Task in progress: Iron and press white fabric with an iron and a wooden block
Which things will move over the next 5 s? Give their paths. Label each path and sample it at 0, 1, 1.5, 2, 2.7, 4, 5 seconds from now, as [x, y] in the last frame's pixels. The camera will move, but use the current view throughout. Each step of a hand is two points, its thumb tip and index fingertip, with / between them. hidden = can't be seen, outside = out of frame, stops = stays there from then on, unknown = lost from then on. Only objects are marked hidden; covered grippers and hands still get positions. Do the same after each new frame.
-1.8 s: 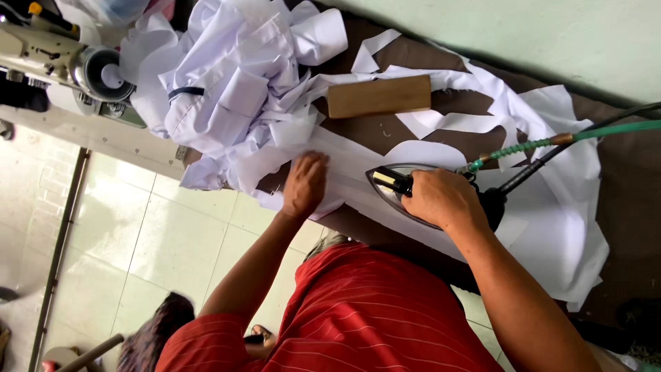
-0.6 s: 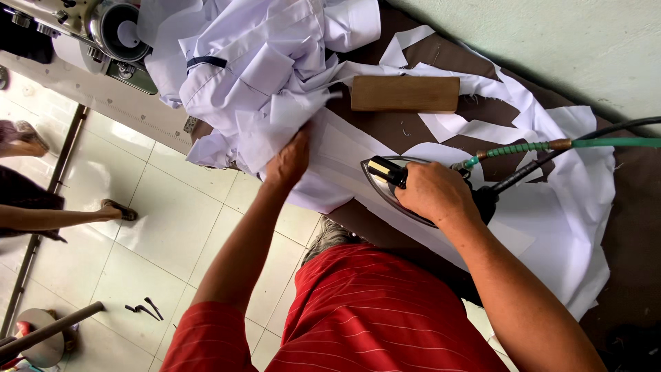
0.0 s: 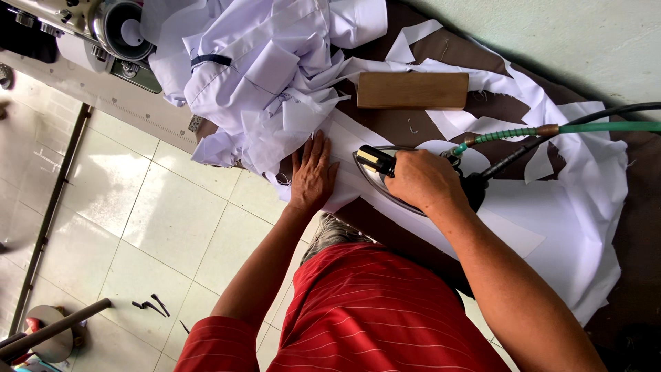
steam iron with green hose: [415, 180] [468, 214] [506, 234] [416, 179] [372, 153] [349, 141] [348, 141]
left hand: [339, 164]/[330, 139] [372, 173]/[349, 140] [369, 174]/[346, 140] [345, 162]/[330, 137] [304, 135]/[311, 119] [335, 189]/[314, 161] [310, 174]/[312, 167]
right hand: [384, 178]/[402, 169] [446, 209]/[461, 200] [487, 232]/[504, 236] [384, 179]/[404, 170] [350, 151]/[359, 146] [327, 140]/[338, 142] [329, 136]/[337, 142]

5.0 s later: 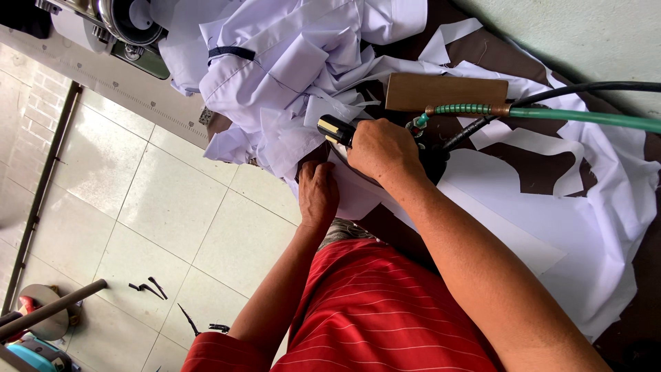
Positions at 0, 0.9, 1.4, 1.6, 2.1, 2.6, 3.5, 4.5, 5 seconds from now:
left hand: [329, 175]/[331, 167] [343, 177]/[327, 150] [352, 180]/[327, 153] stops
right hand: [361, 143]/[367, 148] [362, 141]/[367, 150] [355, 145]/[365, 145] [337, 158]/[363, 143] [354, 149]/[364, 143] stops

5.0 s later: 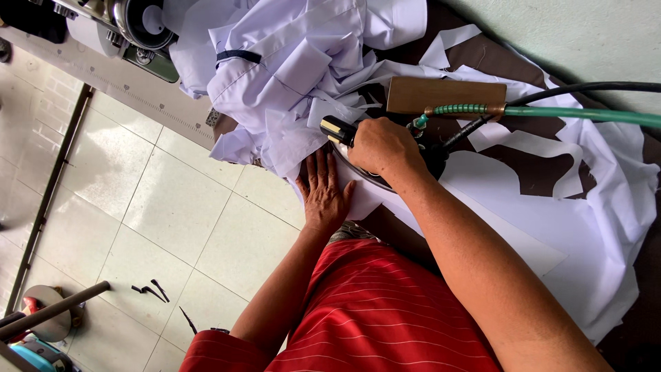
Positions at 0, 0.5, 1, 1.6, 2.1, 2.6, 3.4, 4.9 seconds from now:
steam iron with green hose: [382, 150] [395, 166] [418, 185] [409, 171] [412, 174] [420, 188] [390, 153] [356, 158]
left hand: [354, 181]/[330, 154] [354, 182]/[330, 154] [349, 174]/[356, 156] [334, 143]/[336, 137] [327, 118]/[326, 115] [331, 120]/[321, 127] [342, 179]/[352, 159] [326, 137]/[334, 121]
right hand: [358, 145]/[366, 143] [366, 157]/[384, 153] [392, 174]/[410, 170] [383, 159]/[400, 158] [392, 159]/[408, 162] [404, 168]/[418, 184] [374, 140]/[385, 144] [352, 123]/[361, 141]

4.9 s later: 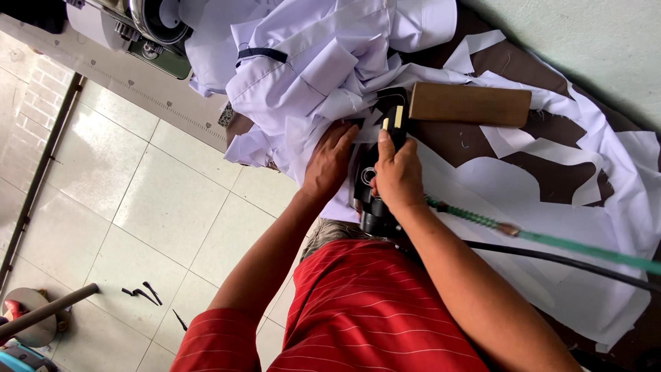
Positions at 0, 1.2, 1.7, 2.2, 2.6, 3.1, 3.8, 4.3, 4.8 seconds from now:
steam iron with green hose: [384, 165] [419, 157] [419, 155] [423, 168] [424, 169] [426, 164] [431, 169] [410, 146] [481, 208]
left hand: [347, 142]/[356, 126] [332, 158]/[334, 127] [336, 163]/[338, 134] [343, 181]/[343, 150] [373, 186]/[357, 155] [377, 171]/[370, 138] [355, 142]/[361, 106] [340, 148]/[346, 117] [396, 153]/[410, 132]
right hand: [384, 130]/[388, 147] [388, 151]/[400, 144] [390, 151]/[398, 145] [394, 163]/[404, 151] [400, 155]/[414, 147] [406, 143]/[420, 140] [410, 155]/[420, 147] [380, 142]/[391, 125] [459, 200]/[468, 190]

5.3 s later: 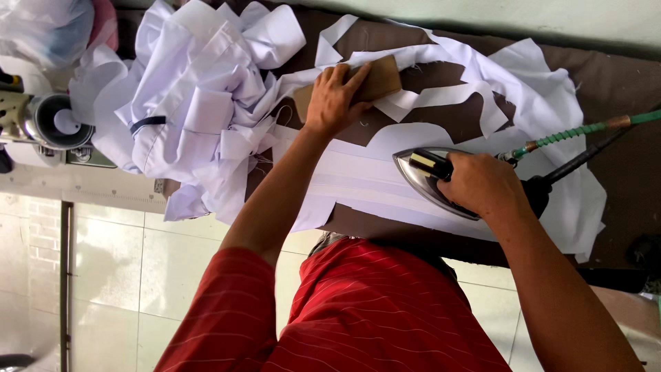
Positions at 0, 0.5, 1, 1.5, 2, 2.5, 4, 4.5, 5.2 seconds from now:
steam iron with green hose: [463, 185] [459, 184] [368, 160] [330, 144] [330, 144] [348, 159] [517, 181] [478, 189] [423, 193]
rectangular wooden block: [348, 88] [319, 154] [260, 166] [256, 163] [256, 163] [256, 162] [397, 166] [308, 147] [319, 143]
left hand: [370, 104]/[368, 63] [339, 165]/[334, 132] [278, 157]/[249, 141] [272, 157]/[245, 145] [274, 157]/[246, 144] [275, 160]/[245, 144] [410, 191]/[426, 155] [329, 160]/[316, 121] [334, 161]/[329, 123]
right hand: [442, 181]/[457, 176] [436, 183]/[446, 176] [338, 165]/[349, 157] [306, 145]/[316, 138] [302, 148]/[315, 137] [326, 150]/[334, 153] [505, 161]/[514, 164] [449, 197]/[455, 188] [404, 189]/[408, 187]

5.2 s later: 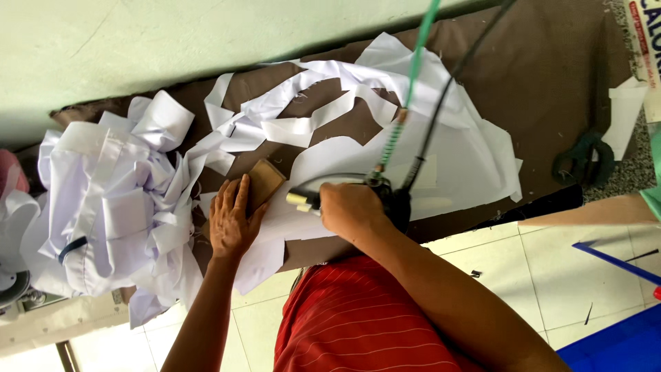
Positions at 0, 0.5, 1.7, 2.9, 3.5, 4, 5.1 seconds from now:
steam iron with green hose: [349, 205] [434, 167] [415, 150] [368, 159] [387, 185] [449, 150] [354, 190]
rectangular wooden block: [246, 196] [338, 198] [317, 196] [236, 194] [260, 199] [337, 191] [205, 213]
left hand: [266, 206]/[245, 176] [358, 216]/[364, 185] [338, 213]/[342, 181] [256, 196]/[236, 170] [279, 211]/[269, 181] [358, 207]/[362, 179] [225, 210]/[198, 192]
right hand: [330, 209]/[334, 204] [411, 160]/[424, 151] [386, 155]/[405, 152] [344, 167]/[353, 160] [359, 190]/[367, 181] [426, 139]/[439, 143] [334, 198]/[343, 198]

